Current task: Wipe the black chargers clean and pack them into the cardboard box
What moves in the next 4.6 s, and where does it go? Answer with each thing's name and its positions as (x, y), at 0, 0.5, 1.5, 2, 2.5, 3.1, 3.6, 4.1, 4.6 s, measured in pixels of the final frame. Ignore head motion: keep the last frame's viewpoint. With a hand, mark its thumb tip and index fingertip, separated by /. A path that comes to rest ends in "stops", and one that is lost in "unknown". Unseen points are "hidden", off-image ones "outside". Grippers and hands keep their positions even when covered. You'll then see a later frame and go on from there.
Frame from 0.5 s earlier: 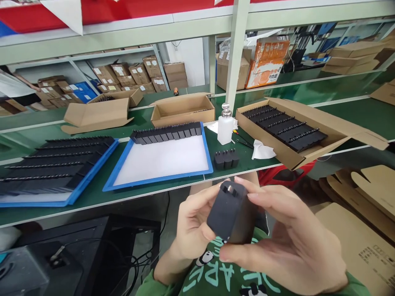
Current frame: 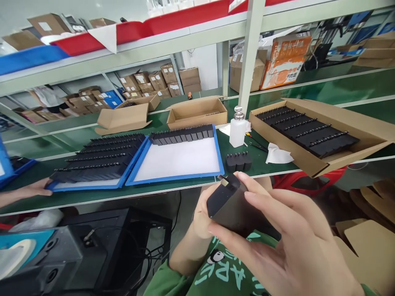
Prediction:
white cleaning cloth: (278, 155) (278, 155) (274, 152) (260, 157) (264, 105) (254, 115) (276, 153) (263, 157) (280, 163)
single black charger: (235, 207) (241, 193) (256, 159) (254, 161) (256, 163) (257, 162) (254, 160) stops
right hand: (227, 214)/(246, 191) (241, 206)/(247, 178) (273, 159)/(271, 154) (261, 159)/(261, 158) (255, 113)/(255, 106) (258, 111)/(259, 109) (282, 151)/(282, 149) (270, 157)/(269, 151) (283, 161)/(282, 158)

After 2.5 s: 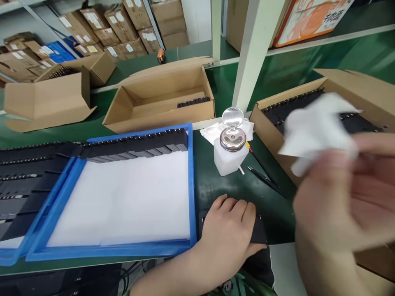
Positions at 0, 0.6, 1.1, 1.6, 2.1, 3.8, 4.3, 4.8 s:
white cleaning cloth: (318, 132) (272, 144) (300, 215) (273, 219) (299, 222) (294, 204) (283, 201) (274, 198)
single black charger: (257, 229) (261, 229) (256, 225) (259, 230) (259, 226) (265, 230) (127, 82) hidden
left hand: (264, 249)/(253, 211) (263, 245)/(252, 210) (257, 237)/(254, 209) (261, 233)/(255, 210) (261, 232)/(253, 208) (272, 245)/(266, 214) (141, 83)/(126, 71) (170, 76)/(174, 84)
right hand: (285, 161)/(288, 139) (294, 148)/(295, 145) (321, 230)/(321, 225) (289, 232)/(290, 224) (311, 232)/(311, 228) (307, 221)/(306, 218) unknown

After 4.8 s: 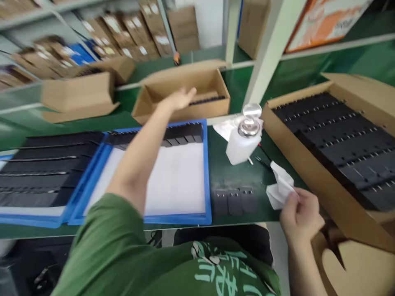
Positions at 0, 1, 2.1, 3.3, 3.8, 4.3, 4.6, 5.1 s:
white cleaning cloth: (280, 187) (245, 206) (278, 220) (239, 201) (235, 250) (289, 203) (267, 203) hidden
group of three black chargers: (235, 201) (233, 205) (237, 207) (238, 204) (240, 206) stops
left hand: (197, 80)/(197, 87) (237, 211)/(238, 181) (230, 218)/(225, 181) (222, 209)/(224, 181) (227, 213)/(223, 179) (234, 216)/(230, 178) (234, 214)/(232, 179) (237, 216)/(234, 180)
right hand: (293, 197)/(292, 191) (252, 229)/(242, 224) (279, 234)/(260, 227) (229, 218)/(223, 213) (263, 251)/(251, 252) (308, 215)/(308, 211) (279, 221)/(277, 219) unknown

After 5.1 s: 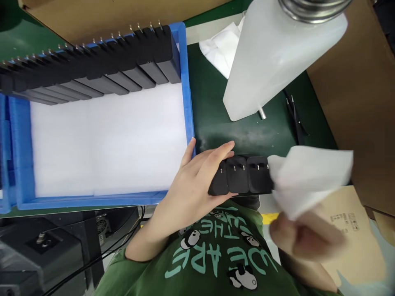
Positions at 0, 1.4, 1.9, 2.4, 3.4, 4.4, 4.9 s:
white cleaning cloth: hidden (247, 178) (263, 164) (279, 149) (231, 155) (277, 139) (277, 139)
group of three black chargers: (239, 175) (236, 170) (234, 180) (235, 171) (235, 173) (232, 177) (217, 169)
left hand: (234, 190)/(235, 145) (226, 186)/(227, 138) (224, 191)/(217, 141) (248, 212)/(260, 201) (259, 194)/(263, 190) (206, 187)/(203, 151) (171, 198)/(146, 166)

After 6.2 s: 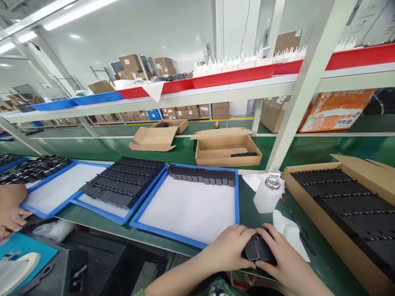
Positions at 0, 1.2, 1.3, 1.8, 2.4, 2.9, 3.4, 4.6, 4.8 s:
group of three black chargers: (257, 249) (258, 248) (259, 249) (257, 248) (257, 248) (258, 246) (275, 247) outside (374, 245)
left hand: (257, 274)/(258, 235) (227, 163)/(226, 159) unknown
right hand: (262, 259)/(253, 233) (264, 265)/(253, 237) (265, 266)/(253, 236) (265, 264)/(253, 236) (264, 263)/(253, 236) (263, 266)/(253, 232) (303, 258)/(287, 226) outside outside/(372, 239)

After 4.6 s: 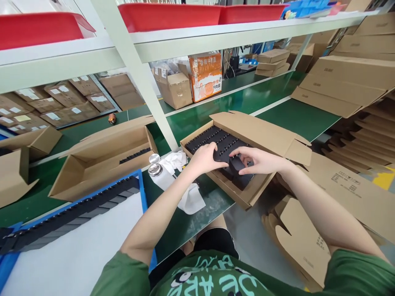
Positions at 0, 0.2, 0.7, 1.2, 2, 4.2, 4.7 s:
white cleaning cloth: (193, 198) (193, 198) (193, 198) (193, 198) hidden hidden (197, 230)
group of three black chargers: (230, 163) (227, 172) (224, 173) hidden hidden hidden hidden
row of black chargers: (114, 196) (114, 196) (114, 196) (114, 198) (116, 201) (191, 219) (192, 218)
left hand: (227, 164)/(219, 153) (222, 162)/(217, 157) (208, 185)/(204, 180) (100, 216)/(96, 203) (116, 213)/(107, 197) (181, 229)/(184, 214) (184, 229)/(184, 214)
right hand: (237, 173)/(228, 158) (236, 182)/(223, 171) (228, 180)/(217, 169) (139, 229)/(126, 207) (120, 216)/(115, 197) unknown

